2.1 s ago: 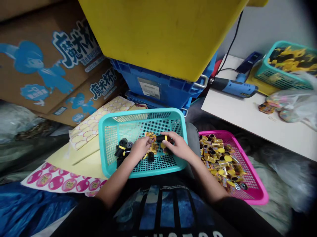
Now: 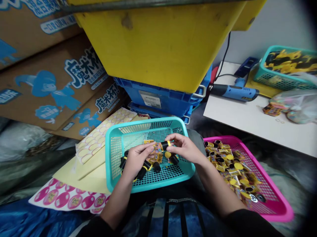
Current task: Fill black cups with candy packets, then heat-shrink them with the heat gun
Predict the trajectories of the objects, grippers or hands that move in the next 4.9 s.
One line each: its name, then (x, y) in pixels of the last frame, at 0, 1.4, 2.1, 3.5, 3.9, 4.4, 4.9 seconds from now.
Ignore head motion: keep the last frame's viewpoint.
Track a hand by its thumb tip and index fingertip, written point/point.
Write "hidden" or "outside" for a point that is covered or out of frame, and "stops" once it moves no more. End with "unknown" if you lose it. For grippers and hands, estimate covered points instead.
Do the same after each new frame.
black cup with yellow lid: (166, 145) (174, 151) hidden hidden hidden hidden hidden
yellow printed shrink sleeve: (157, 147) (167, 153) hidden hidden hidden hidden hidden
black cup with yellow lid: hidden hidden (170, 153) (175, 153) (182, 149) (168, 149) (166, 148)
left hand: (154, 147)/(155, 143) (172, 159)/(174, 147) (159, 167)/(162, 160) (149, 145)/(150, 143) (147, 144)/(147, 144) (147, 152)/(153, 152) (146, 153)/(149, 150)
right hand: (166, 150)/(166, 142) (176, 154)/(172, 144) (167, 158)/(168, 155) (176, 146)/(170, 135) (179, 146)/(174, 139) (156, 148)/(159, 153) (155, 146)/(158, 151)

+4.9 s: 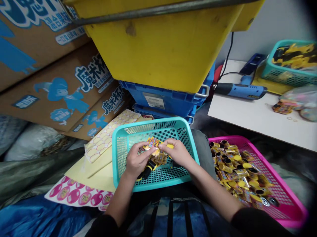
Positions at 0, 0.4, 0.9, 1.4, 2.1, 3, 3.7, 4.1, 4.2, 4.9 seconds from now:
black cup with yellow lid: (170, 148) (176, 144) (173, 142) (173, 143) (176, 139) (169, 142) (161, 150) (161, 152) (161, 154) (214, 154)
yellow printed shrink sleeve: (153, 145) (164, 144) (159, 140) (159, 143) (155, 142) (159, 146) (156, 150) (159, 153) (159, 154) (212, 154)
left hand: (150, 152)/(154, 149) (149, 149)/(153, 143) (158, 144)/(153, 139) (158, 145)/(156, 138) (154, 143)/(153, 142) (155, 146)/(156, 142) (165, 155)/(161, 145) (168, 158)/(163, 146) (169, 160)/(164, 148) (191, 163)/(195, 143)
right hand: (159, 146)/(162, 151) (167, 144)/(169, 148) (163, 137)/(164, 144) (161, 142)/(164, 148) (178, 137)/(172, 132) (171, 145)/(170, 139) (168, 153)/(165, 146) (169, 151)/(162, 142) (169, 153)/(162, 145) (223, 160)/(214, 149)

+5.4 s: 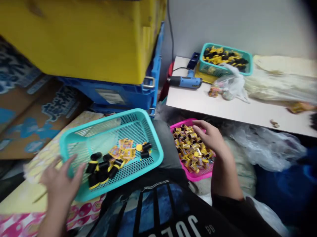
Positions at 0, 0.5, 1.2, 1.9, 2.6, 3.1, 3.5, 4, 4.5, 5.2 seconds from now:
black cup with yellow lid: hidden (115, 153) (109, 147) (101, 139) (114, 153) (104, 145) (107, 146) (95, 151) (101, 153) hidden
yellow printed shrink sleeve: hidden hidden (107, 142) (95, 145) (91, 151) (93, 150) (97, 150) (89, 154) (99, 154) hidden
left hand: (86, 161)/(83, 154) (110, 160)/(108, 157) (105, 146)/(102, 141) (98, 146)/(96, 136) (83, 153)/(93, 149) (84, 150)/(95, 145) (88, 148)/(99, 143) (99, 154)/(97, 146) (110, 155)/(107, 147) (119, 148)/(122, 143)
right hand: (194, 128)/(192, 124) (117, 155)/(115, 151) (109, 139)/(110, 142) (94, 141)/(104, 142) (116, 158)/(114, 151) (105, 148)/(108, 142) (106, 148)/(110, 143) (100, 144)/(100, 141) (106, 148)/(106, 145) (195, 141)/(197, 139)

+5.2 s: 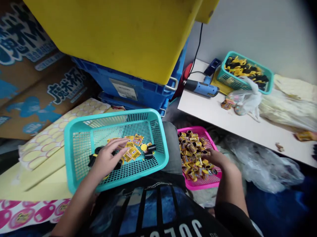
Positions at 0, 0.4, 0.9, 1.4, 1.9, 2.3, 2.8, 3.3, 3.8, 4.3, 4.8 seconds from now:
black cup with yellow lid: hidden hidden (117, 143) (134, 141) (140, 142) (143, 142) (139, 144) (136, 137) (128, 143) (128, 149) (140, 152)
yellow printed shrink sleeve: hidden hidden hidden hidden (126, 148) (128, 145) (126, 143) (125, 141) (121, 145) (124, 150) (134, 152)
left hand: (127, 148)/(128, 143) (109, 146)/(111, 142) (96, 147)/(101, 144) (112, 144)/(114, 145) (132, 155)/(130, 134) (126, 154)/(126, 136) (124, 142)/(123, 140) (121, 144)/(123, 139) (129, 148)/(127, 138) (134, 153)/(130, 144) (135, 150)/(136, 145)
right hand: (201, 151)/(202, 149) (136, 145)/(134, 143) (113, 151)/(115, 145) (133, 146)/(132, 136) (127, 149)/(131, 149) (132, 145)/(132, 144) (137, 136)/(137, 138) (140, 136)/(137, 131) (133, 147)/(132, 135) (133, 146)/(126, 143) (137, 160)/(135, 147)

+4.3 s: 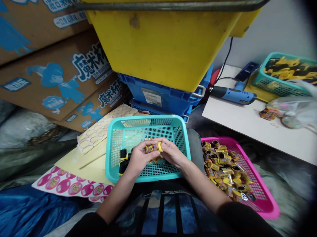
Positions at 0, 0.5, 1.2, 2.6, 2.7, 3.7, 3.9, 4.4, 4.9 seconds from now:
black cup with yellow lid: (155, 147) (165, 152) hidden hidden hidden hidden hidden hidden hidden
yellow printed shrink sleeve: (151, 148) (160, 151) hidden hidden hidden hidden hidden hidden hidden
black cup with yellow lid: hidden hidden hidden hidden hidden (157, 159) (151, 141) (142, 143) (136, 145)
yellow printed shrink sleeve: hidden hidden hidden (143, 137) (141, 137) (132, 140) (133, 143) (135, 144) (129, 146)
left hand: (160, 152)/(157, 144) (161, 150)/(161, 146) (145, 148)/(143, 145) (141, 138)/(140, 132) (142, 140)/(140, 137) (129, 139)/(131, 140) (128, 142)/(132, 142) (129, 142)/(134, 141) (134, 149)/(135, 142)
right hand: (160, 146)/(153, 143) (163, 159)/(162, 147) (164, 145)/(162, 143) (142, 134)/(146, 129) (140, 134)/(146, 130) (160, 162)/(155, 157) (153, 145)/(151, 137) (144, 146)/(144, 140) (138, 150)/(139, 142)

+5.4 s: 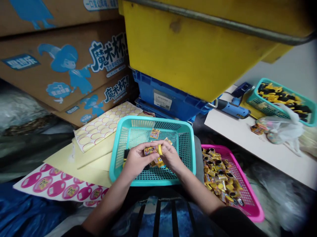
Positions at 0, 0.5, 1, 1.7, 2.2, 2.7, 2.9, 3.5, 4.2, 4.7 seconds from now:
black cup with yellow lid: (155, 150) (168, 149) hidden hidden hidden hidden hidden hidden hidden hidden
yellow printed shrink sleeve: (151, 151) (164, 150) hidden hidden hidden hidden hidden hidden hidden hidden
yellow printed shrink sleeve: hidden hidden hidden (156, 142) (151, 139) (147, 143) (144, 140) (140, 140) (143, 147) (141, 145)
black cup with yellow lid: hidden hidden hidden hidden hidden hidden hidden hidden (154, 143) (161, 150)
left hand: (158, 155)/(157, 145) (172, 153)/(169, 145) (176, 151)/(177, 145) (147, 157)/(148, 152) (153, 142)/(147, 135) (150, 146)/(144, 134) (149, 143)/(144, 134) (139, 140)/(135, 138) (142, 145)/(140, 143) (137, 140)/(138, 142)
right hand: (160, 148)/(153, 146) (174, 147)/(167, 144) (231, 166)/(228, 165) (154, 145)/(154, 139) (154, 143)/(156, 138) (151, 141)/(151, 143) (146, 140)/(152, 142) (140, 140)/(146, 142) (157, 144)/(156, 136) (157, 139)/(153, 141)

